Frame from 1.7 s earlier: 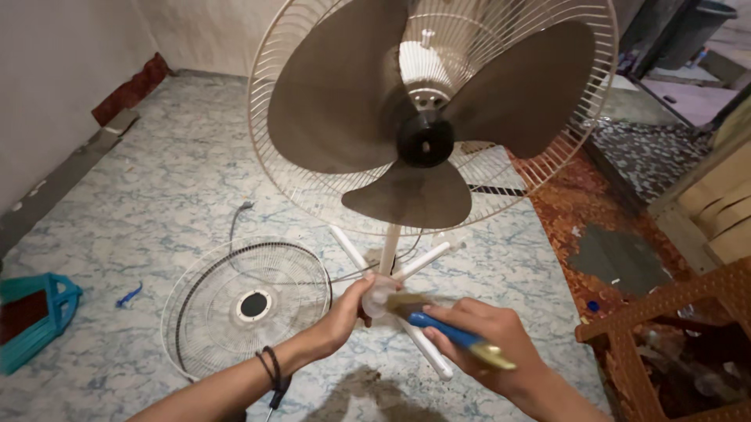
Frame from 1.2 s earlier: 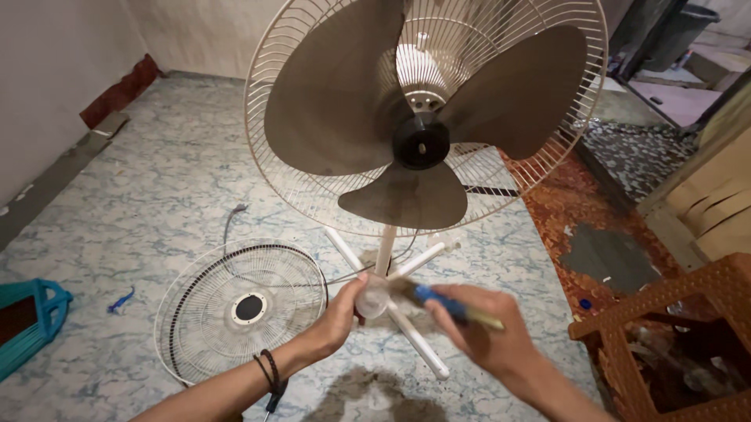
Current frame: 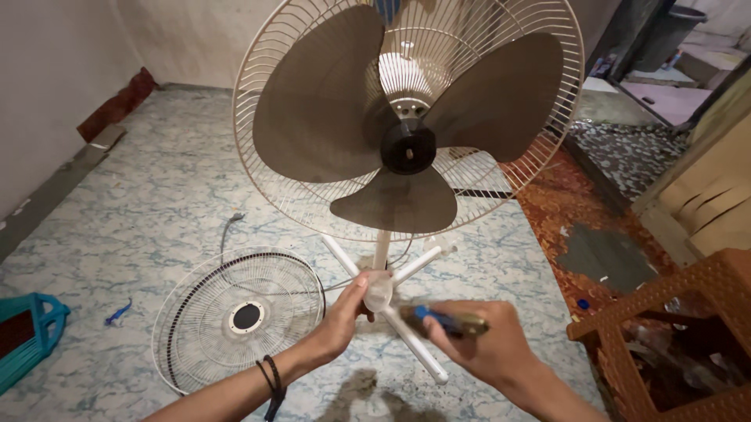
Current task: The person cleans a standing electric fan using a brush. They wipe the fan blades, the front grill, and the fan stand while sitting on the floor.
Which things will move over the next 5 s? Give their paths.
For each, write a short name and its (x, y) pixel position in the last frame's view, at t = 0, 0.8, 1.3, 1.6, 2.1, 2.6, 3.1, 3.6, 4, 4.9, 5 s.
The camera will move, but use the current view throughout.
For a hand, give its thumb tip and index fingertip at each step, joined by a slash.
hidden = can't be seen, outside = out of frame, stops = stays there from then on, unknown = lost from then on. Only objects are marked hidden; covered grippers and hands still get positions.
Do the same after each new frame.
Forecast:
blue-handled paintbrush: (441, 318) (443, 310) (436, 307) (446, 301) (421, 334) (327, 329) (347, 356) (356, 363) (367, 368) stops
white wire front fan grill: (243, 318) (243, 318) (243, 318) (243, 318) (243, 318) (243, 318) (243, 318) (245, 313) (241, 310) (232, 303) (232, 304)
small translucent white blade cap: (377, 292) (379, 302) (362, 297) (325, 278) (243, 290) (189, 298) (177, 280) (162, 260) stops
thin black grill rim ring: (248, 321) (248, 321) (248, 321) (248, 321) (248, 321) (248, 321) (248, 321) (248, 321) (248, 321) (248, 321) (254, 302)
left hand: (361, 280)/(390, 278) (359, 282)/(387, 288) (351, 280)/(380, 282) (335, 269)/(348, 270) (287, 342)/(280, 323) (271, 364)/(264, 344) (272, 353)/(262, 336) (271, 383)/(280, 351) (256, 391)/(269, 357) (288, 370)/(293, 338) (278, 365)/(295, 338)
right hand: (428, 322)/(424, 311) (432, 307)/(425, 294) (425, 312)/(422, 296) (434, 305)/(436, 295) (408, 339)/(415, 332) (322, 339)/(339, 337) (335, 364)/(349, 368) (345, 371)/(359, 376) (357, 373)/(370, 379) stops

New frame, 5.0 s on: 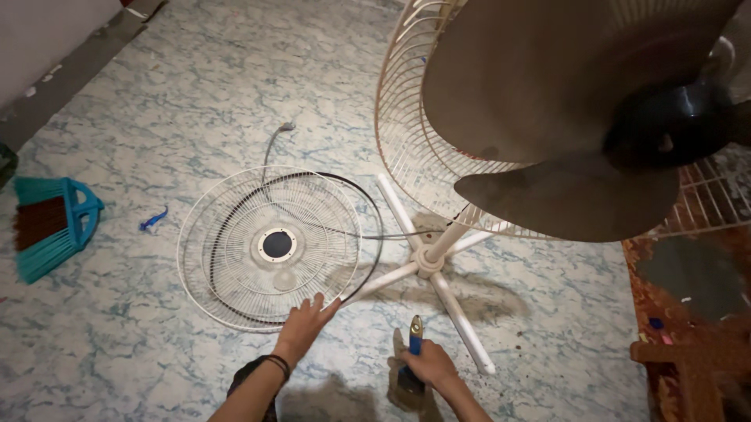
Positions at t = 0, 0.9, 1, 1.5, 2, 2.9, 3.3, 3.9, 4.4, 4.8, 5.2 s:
blue-handled paintbrush: (414, 349) (417, 349) (416, 348) (430, 327) (560, 324) (708, 273) (698, 226) (692, 214) (696, 206) (687, 196) (705, 191)
dark three-blade fan propeller: (659, 131) (659, 131) (659, 131) (659, 131) (659, 131) (659, 131) (658, 134) (663, 136) (652, 136) (647, 140) (662, 141)
white wire front fan grill: (275, 245) (233, 243) (235, 243) (228, 263) stops
thin black grill rim ring: (298, 247) (231, 255) (233, 254) (224, 276) stops
left hand: (314, 320)/(337, 297) (276, 320)/(294, 293) (279, 319)/(297, 291) (315, 306)/(323, 272) (434, 292)/(420, 265) (597, 238)/(567, 163) (630, 242)/(576, 147) (639, 258)/(589, 149) (647, 220)/(591, 159) (647, 210)/(612, 184) (655, 223)/(638, 184)
right hand: (400, 354)/(412, 360) (404, 353)/(414, 357) (402, 355)/(416, 359) (420, 333)/(429, 333) (544, 344)/(555, 335) (703, 233)/(666, 225) (697, 182)/(677, 171) (680, 173)/(667, 174) (676, 165)/(655, 156) (661, 151)/(639, 170) (676, 149)/(657, 184)

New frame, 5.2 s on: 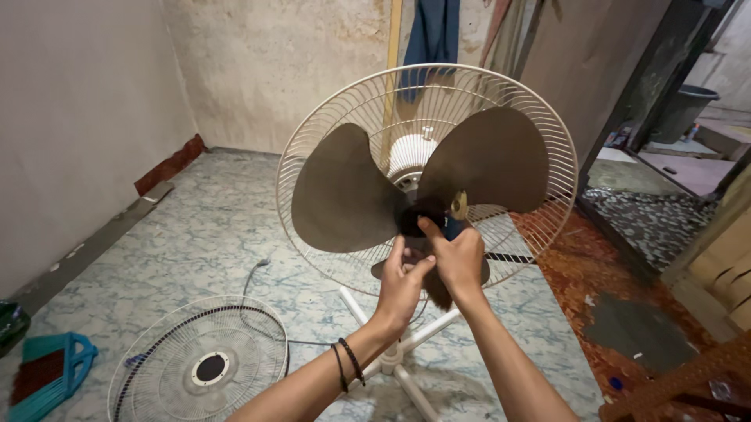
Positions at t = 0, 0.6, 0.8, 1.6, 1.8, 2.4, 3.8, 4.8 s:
blue-handled paintbrush: (451, 238) (456, 242) (456, 242) (459, 253) (459, 254) (460, 266) (449, 279) (481, 339)
dark three-blade fan propeller: (420, 218) (424, 222) (424, 223) (426, 221) (426, 221) (424, 222) (429, 225) (455, 290)
left hand: (433, 259)/(425, 241) (436, 274)/(412, 243) (438, 280)/(417, 240) (433, 273)/(409, 237) (429, 272)/(409, 238) (419, 260)/(391, 242) (421, 253)/(414, 234) (452, 329)/(456, 343)
right hand: (423, 220)/(434, 239) (425, 223)/(439, 241) (427, 224)/(439, 241) (435, 237)/(441, 255) (435, 239)/(442, 261) (436, 247)/(442, 263) (437, 240)/(440, 257) (473, 304)/(473, 326)

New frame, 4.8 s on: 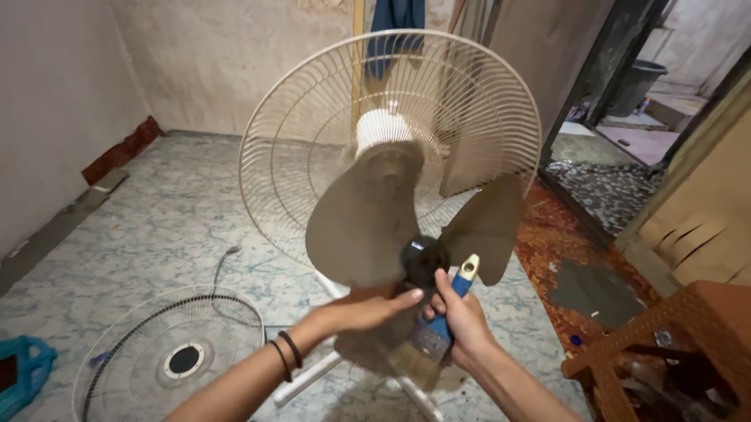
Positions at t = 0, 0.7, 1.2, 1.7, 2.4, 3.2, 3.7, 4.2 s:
blue-handled paintbrush: (449, 305) (456, 384) (506, 357) (490, 331) (484, 335) (493, 322) (496, 325) (501, 322)
dark three-blade fan propeller: (424, 258) (402, 348) (392, 372) (397, 390) (391, 391) (391, 406) (388, 403) (391, 408)
left hand: (421, 296)/(425, 309) (394, 365)/(388, 351) (383, 390)/(382, 366) (384, 408)/(370, 387) (382, 407)/(371, 385) (382, 418)/(357, 400) (380, 414)/(359, 395) (381, 418)/(368, 397)
right hand: (441, 271)/(442, 293) (435, 372)/(422, 393) (489, 351)/(479, 339) (480, 332)/(475, 317) (470, 339)/(466, 327) (481, 320)/(480, 310) (487, 318)/(487, 313) (487, 317)/(486, 311)

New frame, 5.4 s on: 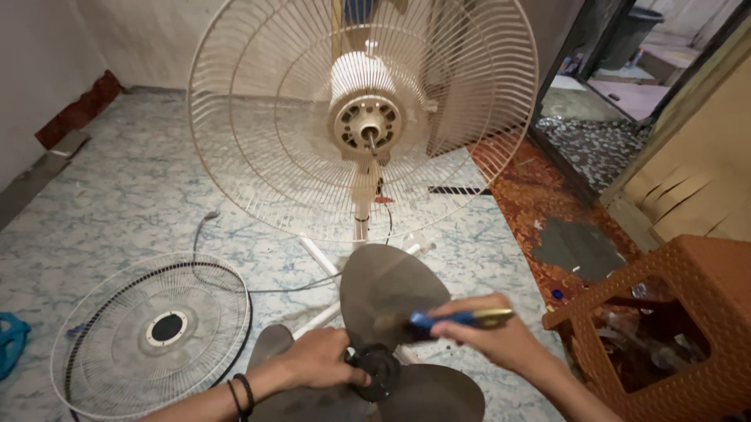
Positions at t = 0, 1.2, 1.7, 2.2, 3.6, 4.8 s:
blue-handled paintbrush: (446, 321) (468, 280) (452, 318) (447, 324) (432, 322) (451, 297)
dark three-blade fan propeller: (374, 372) (375, 382) (373, 373) (374, 369) (373, 387) (369, 389)
left hand: (365, 385)/(341, 368) (363, 391)/(350, 372) (362, 385)/(358, 362) (362, 382)/(349, 363) (361, 396)/(351, 375) (357, 397)/(349, 375)
right hand: (437, 331)/(429, 318) (456, 284)/(464, 269) (446, 322)/(443, 318) (438, 331)/(432, 320) (425, 336)/(420, 326) (440, 305)/(438, 293)

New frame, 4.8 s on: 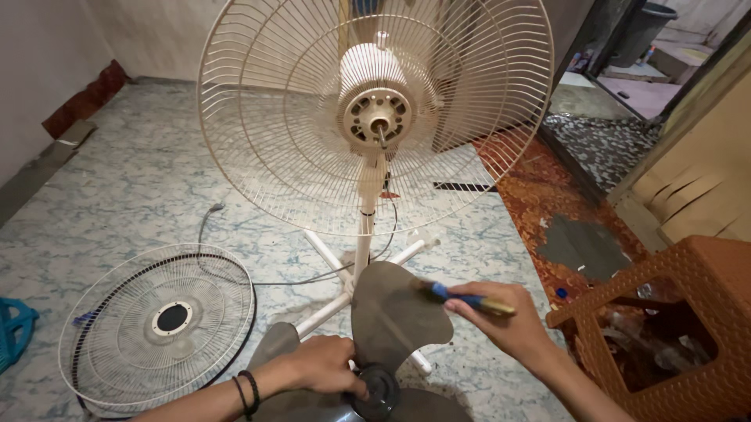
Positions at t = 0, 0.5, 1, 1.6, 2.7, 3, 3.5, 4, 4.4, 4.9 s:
blue-handled paintbrush: (461, 299) (451, 299) (450, 295) (452, 295) (445, 317) (446, 299) (448, 324) (416, 341) (415, 343) (432, 335)
left hand: (362, 398)/(355, 375) (360, 406)/(350, 385) (360, 401)/(355, 381) (358, 405)/(355, 383) (359, 411)/(352, 387) (359, 407)/(350, 387) (357, 396)/(342, 376) (358, 399)/(350, 375) (354, 399)/(338, 377) (358, 404)/(352, 383)
right hand: (449, 308)/(447, 295) (441, 306)/(439, 295) (440, 302)/(440, 289) (441, 301)/(440, 290) (436, 329)/(430, 315) (434, 309)/(430, 293) (439, 316)/(434, 312) (414, 351)/(408, 343) (414, 356)/(410, 345) (421, 344)/(416, 335)

